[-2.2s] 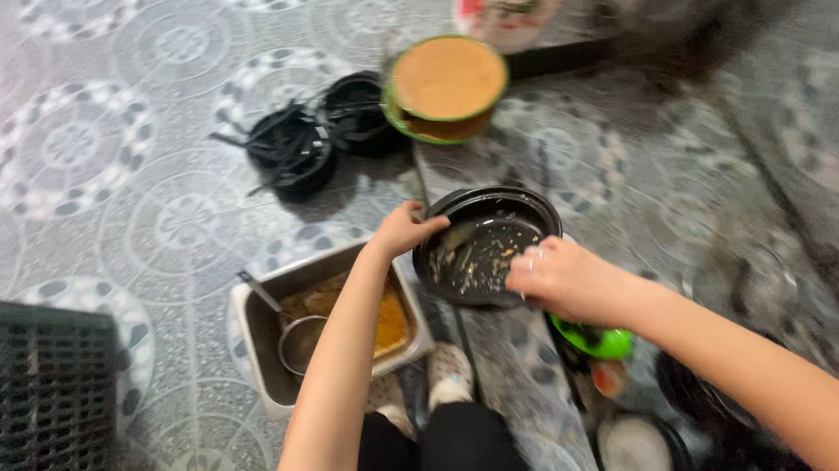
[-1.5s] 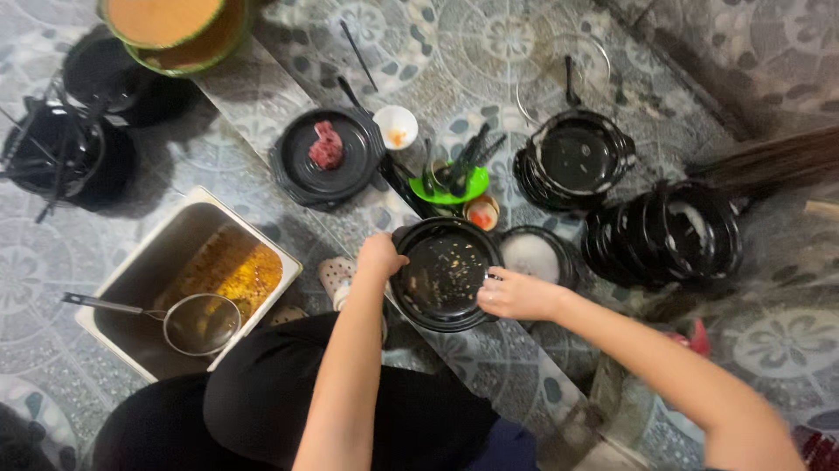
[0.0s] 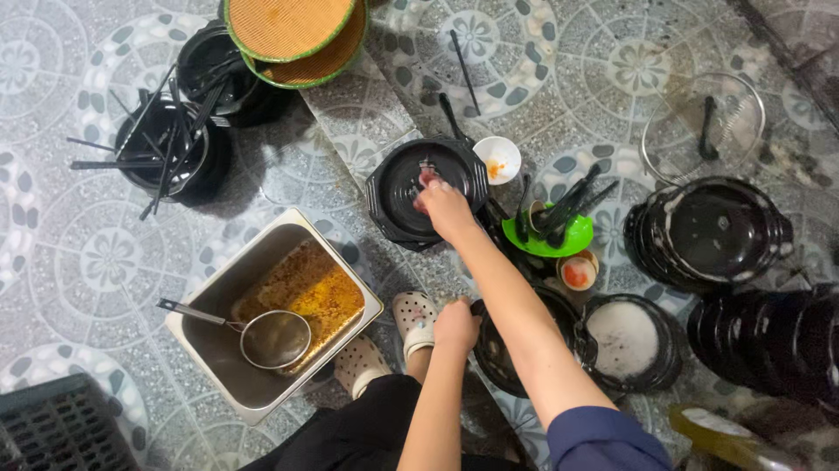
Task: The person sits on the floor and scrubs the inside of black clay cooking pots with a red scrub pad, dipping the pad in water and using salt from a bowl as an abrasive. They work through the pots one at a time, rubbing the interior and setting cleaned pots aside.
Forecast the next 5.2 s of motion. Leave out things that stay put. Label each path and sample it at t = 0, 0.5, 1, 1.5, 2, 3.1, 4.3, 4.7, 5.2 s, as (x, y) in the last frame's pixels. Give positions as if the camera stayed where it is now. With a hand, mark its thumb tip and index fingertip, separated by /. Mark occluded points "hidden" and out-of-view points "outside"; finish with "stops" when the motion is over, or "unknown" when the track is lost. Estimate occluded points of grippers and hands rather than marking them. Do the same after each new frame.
red scrub pad: (426, 186) (606, 302) (631, 363) (629, 338) (613, 350) (540, 314) (505, 342) (508, 327) (521, 374)
left hand: (477, 320)/(464, 308) (515, 319)/(480, 296) (488, 313)/(477, 293) (466, 318)/(465, 315) (470, 321)/(471, 317) (478, 322)/(480, 315) stops
right hand: (421, 206)/(420, 204) (616, 308)/(619, 300) (610, 359)/(618, 336) (622, 324)/(631, 317) (635, 333)/(622, 328) (535, 322)/(537, 314) (499, 358)/(501, 351) (504, 325)/(503, 324) (524, 382)/(528, 376)

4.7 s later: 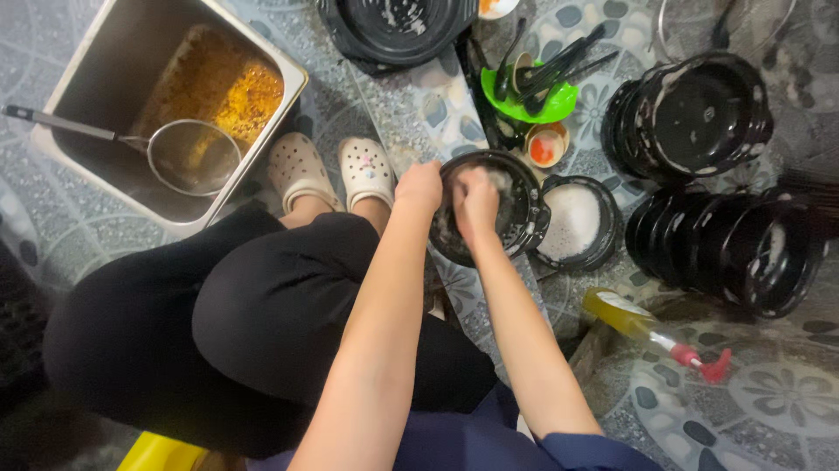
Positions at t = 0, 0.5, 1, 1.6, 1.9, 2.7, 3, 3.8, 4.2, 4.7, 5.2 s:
red scrub pad: (461, 187) (463, 237) (464, 179) (460, 237) (449, 196) (451, 186) (441, 218) (449, 195) (480, 245) (473, 244) (467, 243)
left hand: (432, 176)/(437, 170) (432, 179)/(438, 169) (427, 182)/(437, 170) (428, 182)/(441, 167) (432, 185)/(439, 168) (434, 181)/(435, 180) (435, 184)/(435, 178) (435, 195)/(440, 168) (431, 193)/(439, 170) (432, 189)/(441, 169) (436, 184)/(440, 167)
right hand: (458, 183)/(457, 182) (465, 245)/(470, 240) (463, 166)/(469, 170) (453, 244)/(459, 237) (441, 192)/(440, 187) (443, 179)/(450, 178) (432, 214)/(439, 211) (440, 188)/(440, 189) (483, 253)/(493, 255) (517, 249)/(504, 234) (485, 253)/(476, 251)

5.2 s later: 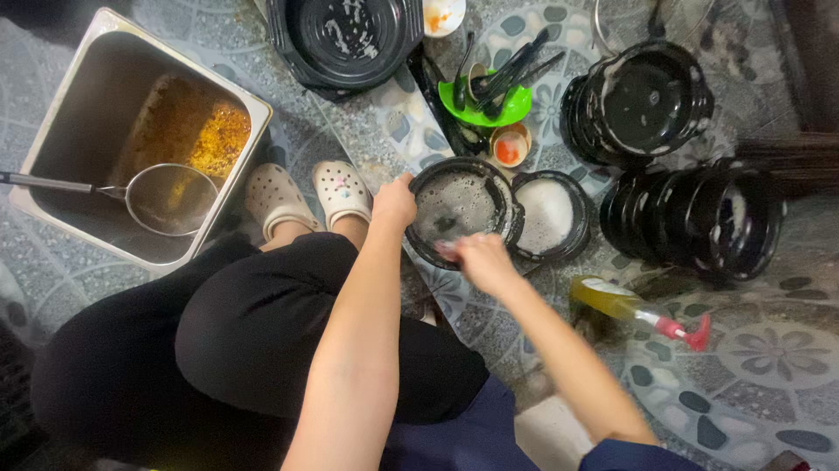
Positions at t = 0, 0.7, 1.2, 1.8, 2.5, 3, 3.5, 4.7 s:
red scrub pad: (447, 247) (424, 237) hidden hidden (459, 173) (435, 245) (473, 178) (468, 213)
right hand: (465, 255)/(457, 255) (415, 260)/(418, 241) (434, 273)/(454, 264) (423, 188)/(419, 178) (476, 169)/(470, 161) (439, 253)/(434, 246) (491, 205)/(477, 178) (470, 219)/(484, 195)

